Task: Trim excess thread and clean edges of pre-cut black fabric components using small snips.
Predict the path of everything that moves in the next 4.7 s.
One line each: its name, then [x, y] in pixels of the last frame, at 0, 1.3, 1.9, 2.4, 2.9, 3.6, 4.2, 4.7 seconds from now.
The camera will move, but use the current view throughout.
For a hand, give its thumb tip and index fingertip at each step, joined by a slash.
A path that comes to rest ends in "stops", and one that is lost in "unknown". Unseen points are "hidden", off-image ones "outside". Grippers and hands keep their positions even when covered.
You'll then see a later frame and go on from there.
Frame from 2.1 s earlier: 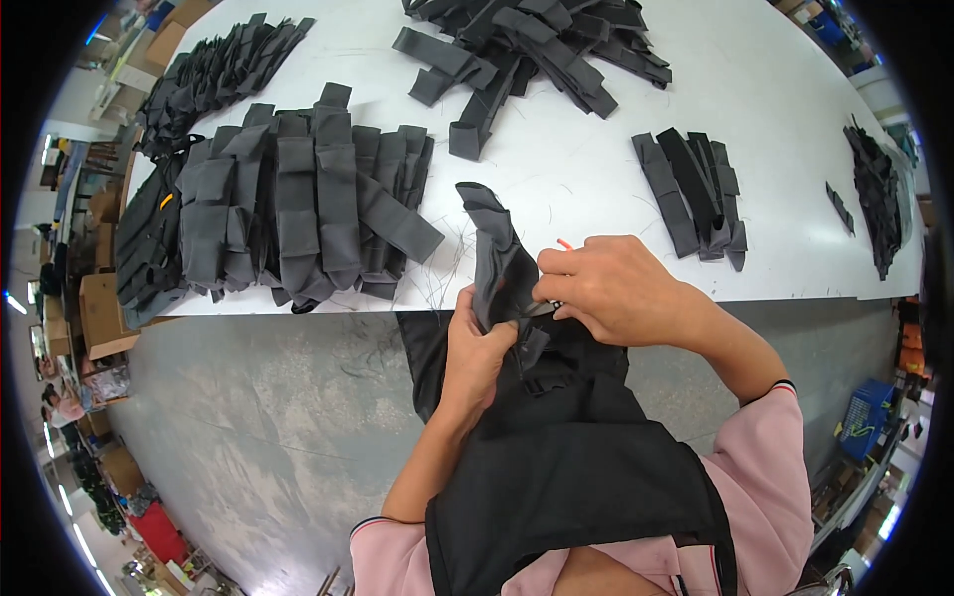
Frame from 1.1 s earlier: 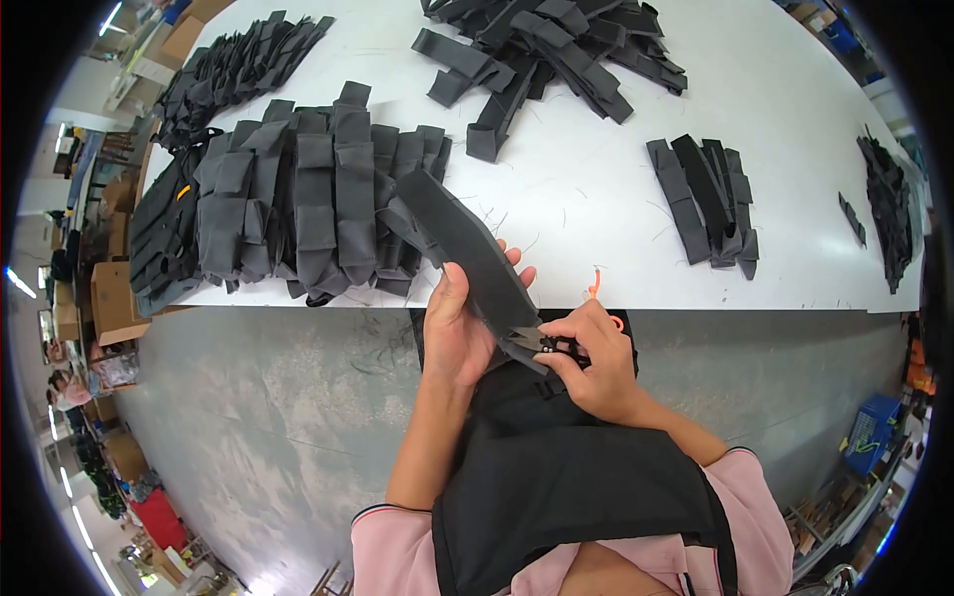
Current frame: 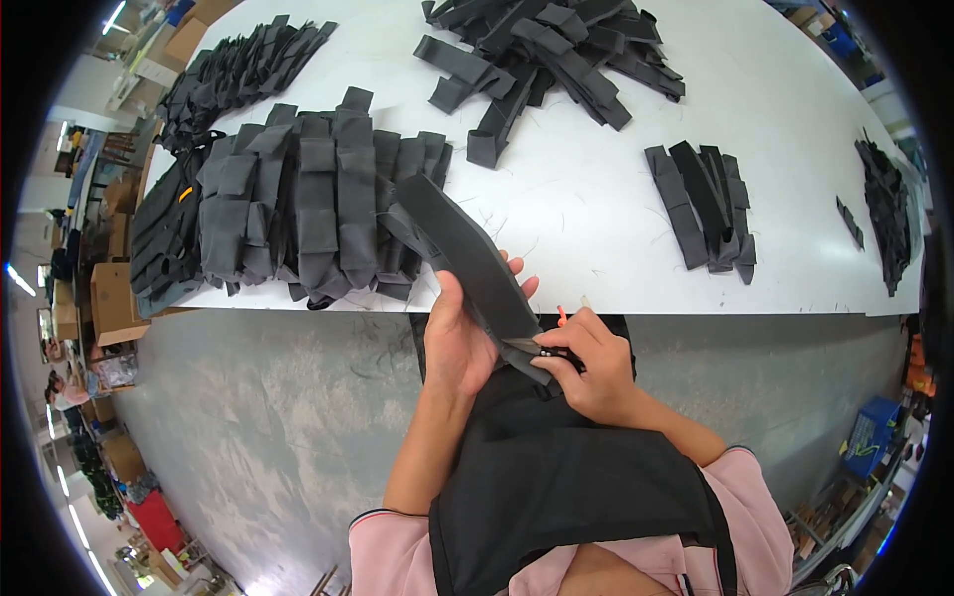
dark gray fabric strap: [473, 271] [479, 278] [483, 282] [473, 294] [458, 304] [464, 304] [481, 312] [487, 310]
thread snips with orange cord: [543, 352] [552, 311] [540, 311] [541, 314] [497, 351] [499, 353] [538, 359] [538, 282]
left hand: [439, 270]/[487, 249] [446, 283]/[479, 262] [454, 285]/[484, 271] [457, 288]/[474, 300] [469, 295]/[470, 326] [463, 289]/[479, 327] [458, 287]/[481, 260] [480, 296]/[489, 280]
right hand: [543, 355]/[545, 338] [549, 324]/[553, 299] [558, 321]/[557, 307] [543, 330]/[542, 307] [500, 354]/[495, 335] [497, 355]/[495, 339] [512, 371]/[506, 331] [545, 291]/[536, 263]

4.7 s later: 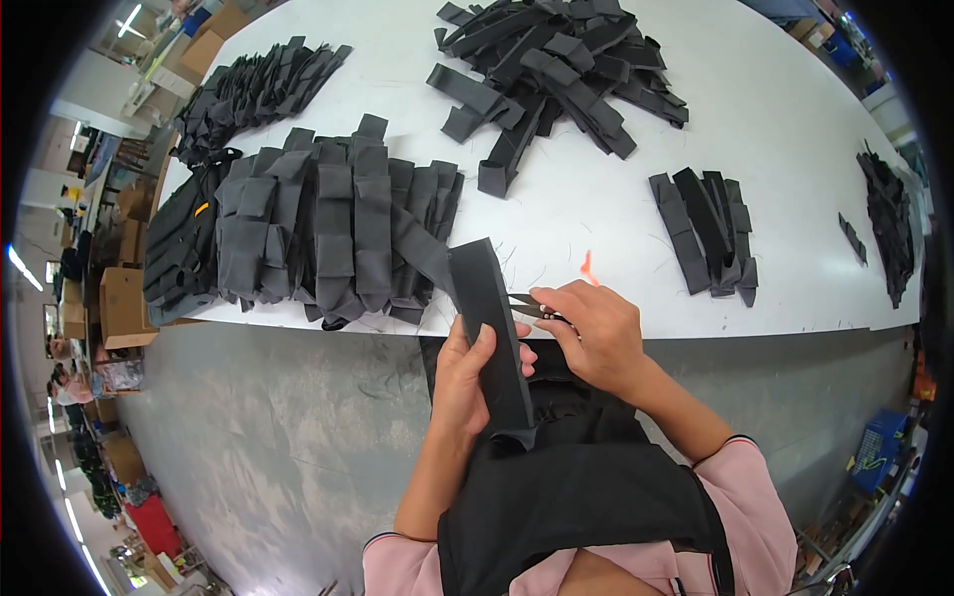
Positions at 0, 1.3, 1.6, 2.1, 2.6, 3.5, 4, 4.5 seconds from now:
dark gray fabric strap: [493, 337] hidden [521, 342] [534, 357] [544, 362] [541, 366] [504, 303] [507, 292]
thread snips with orange cord: [543, 310] [535, 321] [543, 312] [574, 299] [572, 270] [606, 289] [608, 292] [595, 279]
right hand: [549, 318]/[540, 292] [551, 333]/[541, 310] [554, 321]/[550, 304] [553, 310]/[554, 285] [575, 289]/[571, 260] [613, 300]/[597, 283] [613, 304]/[611, 280] [594, 291]/[595, 278]

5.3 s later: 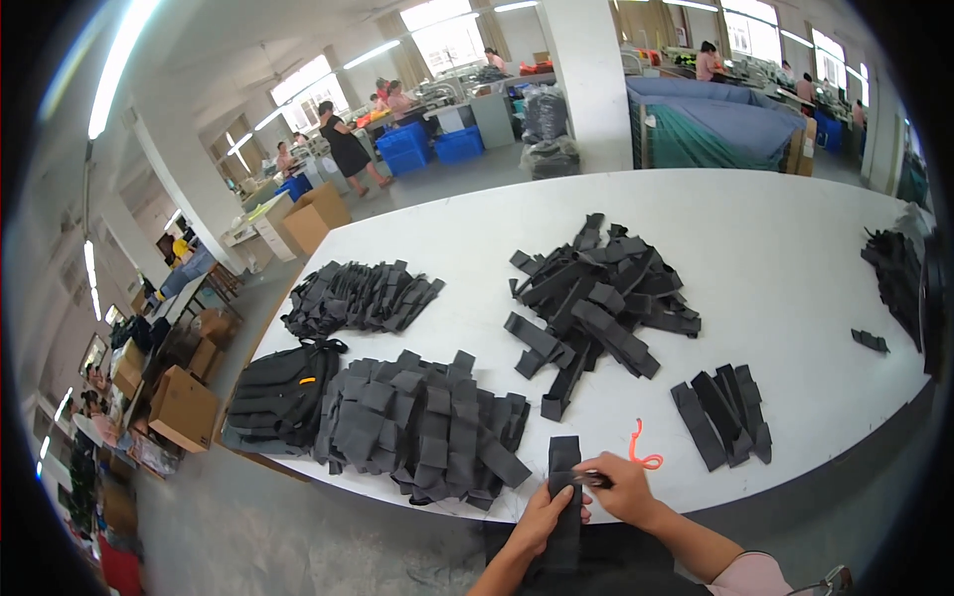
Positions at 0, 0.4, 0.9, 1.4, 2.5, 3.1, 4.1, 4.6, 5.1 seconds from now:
thread snips with orange cord: [590, 478] [592, 469] [589, 475] [589, 477] [591, 480] [582, 484] [586, 489] [585, 494] [592, 513]
left hand: [570, 486]/[579, 485] [563, 472]/[568, 465] [559, 479]/[567, 476] [559, 480]/[567, 478] [559, 486]/[574, 485] [573, 496]/[570, 488] [560, 501]/[550, 483] [569, 502]/[566, 499] [576, 499]/[570, 496]
right hand: [586, 480]/[582, 467] [580, 479]/[589, 458] [594, 481]/[594, 466] [590, 483]/[592, 469] [588, 491]/[590, 479] [584, 491]/[587, 476] [593, 496]/[594, 482] [578, 501]/[586, 486] [588, 517]/[586, 504]

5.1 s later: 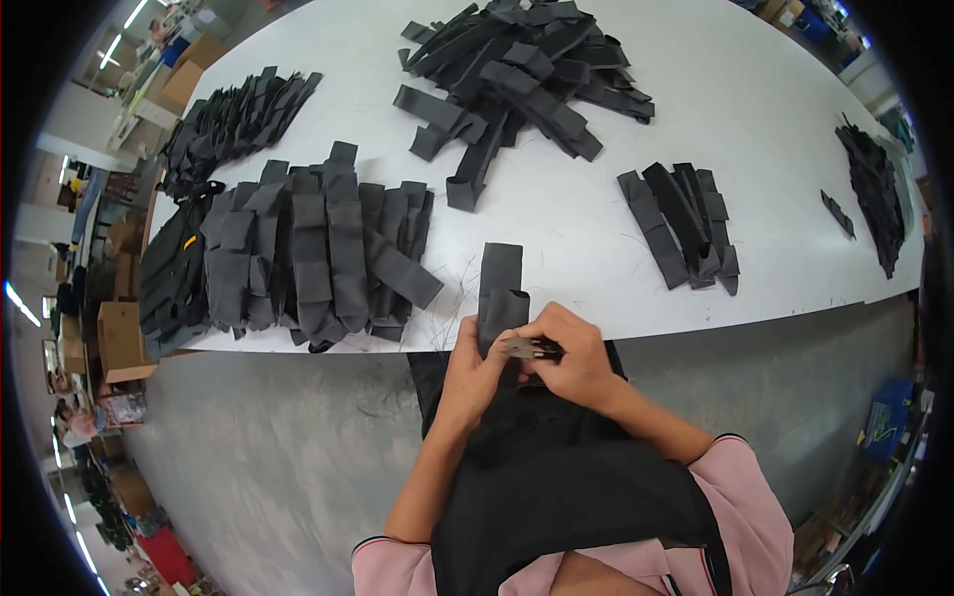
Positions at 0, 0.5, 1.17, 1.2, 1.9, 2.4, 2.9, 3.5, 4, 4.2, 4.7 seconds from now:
dark gray fabric strap: [501, 325] [502, 337] [502, 338] [501, 338] [509, 337] [510, 334] [514, 330] [497, 324] [447, 295] stops
thread snips with orange cord: [534, 349] [542, 321] [564, 316] [567, 311] [556, 312] [556, 318] [548, 322] [544, 298] [536, 377] stops
left hand: [509, 329]/[500, 320] [508, 348]/[510, 333] [508, 352]/[499, 314] [510, 354]/[501, 314] [520, 352]/[513, 322] [519, 352]/[505, 314] [524, 352]/[506, 307] [503, 330]/[494, 294] [439, 285]/[449, 277] stops
right hand: [528, 353]/[524, 337] [526, 332]/[522, 298] [557, 332]/[559, 311] [565, 321]/[570, 300] [566, 319]/[566, 305] [547, 316]/[548, 297] [547, 324]/[535, 300] [539, 305]/[542, 289] [541, 385]/[540, 366] stops

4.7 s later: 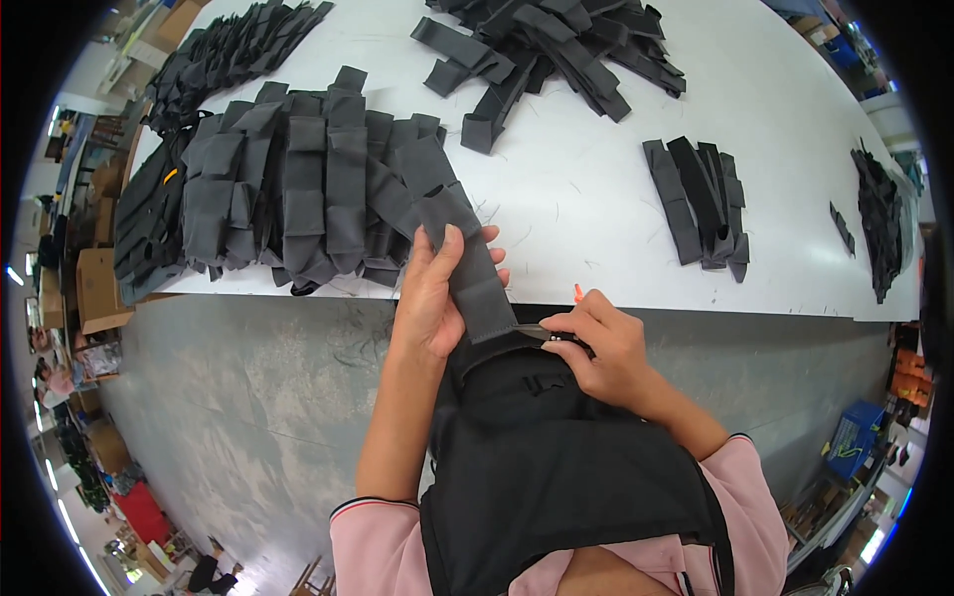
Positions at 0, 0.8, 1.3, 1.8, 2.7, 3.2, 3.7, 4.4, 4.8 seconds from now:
dark gray fabric strap: [459, 241] [458, 238] [467, 246] [469, 234] [428, 218] [421, 275] [409, 249] [430, 252] [444, 252]
thread snips with orange cord: [549, 335] [509, 338] [520, 335] [563, 312] [517, 343] [532, 345] [524, 294] [503, 305] [502, 314]
left hand: [452, 224]/[460, 218] [452, 217]/[456, 214] [462, 227]/[469, 227] [469, 226]/[474, 214] [410, 201]/[437, 202] [383, 222]/[396, 225] [389, 233]/[412, 232] [420, 232]/[439, 237] [437, 236]/[453, 239]
right hand: [550, 345]/[553, 326] [521, 345]/[517, 326] [533, 343]/[523, 335] [551, 338]/[539, 300] [528, 324]/[512, 327] [520, 349]/[498, 351] [519, 304]/[519, 277] [522, 311]/[511, 292] [525, 322]/[512, 305]

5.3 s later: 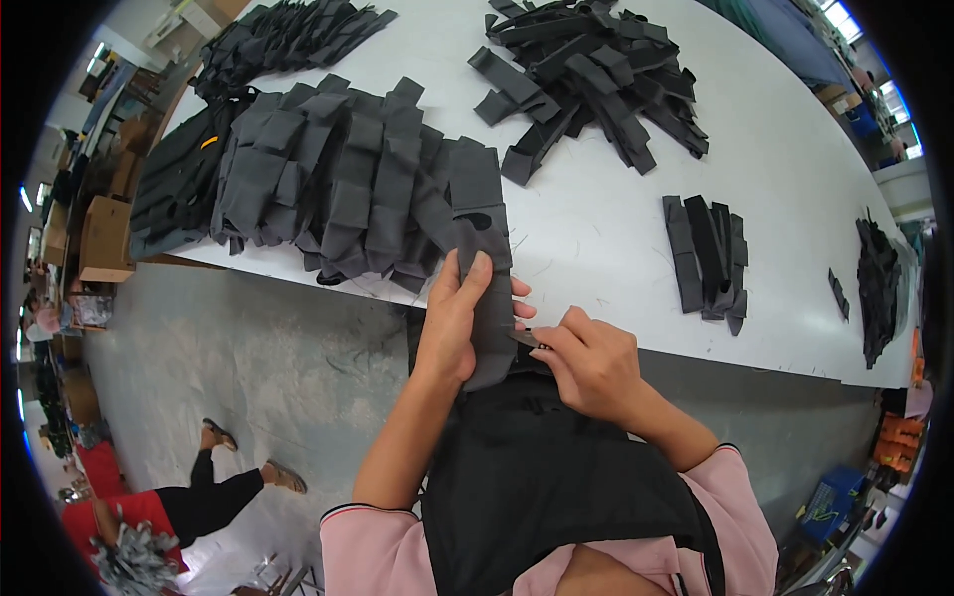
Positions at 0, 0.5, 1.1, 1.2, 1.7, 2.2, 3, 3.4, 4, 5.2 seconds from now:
dark gray fabric strap: [484, 265] [483, 272] [525, 309] [529, 317] [543, 345] [516, 339] [524, 335] [527, 336] [527, 341] [530, 292]
thread snips with orange cord: [532, 341] [513, 339] [553, 326] [558, 305] [575, 252] [589, 324] [590, 325] [564, 323] [562, 325] [565, 292]
left hand: [485, 250]/[494, 259] [480, 257]/[494, 265] [520, 340]/[528, 280] [527, 346]/[532, 284] [560, 350]/[538, 333] [530, 322]/[524, 304] [535, 334]/[535, 313] [541, 340]/[539, 318] [551, 361]/[542, 325] [550, 305]/[537, 265]
right hand: [543, 353]/[547, 338] [526, 351]/[525, 333] [555, 327]/[545, 292] [559, 310]/[554, 276] [561, 256]/[560, 270] [578, 333]/[589, 306] [581, 336]/[587, 319] [563, 337]/[570, 316] [562, 336]/[566, 320] [567, 300]/[570, 299]

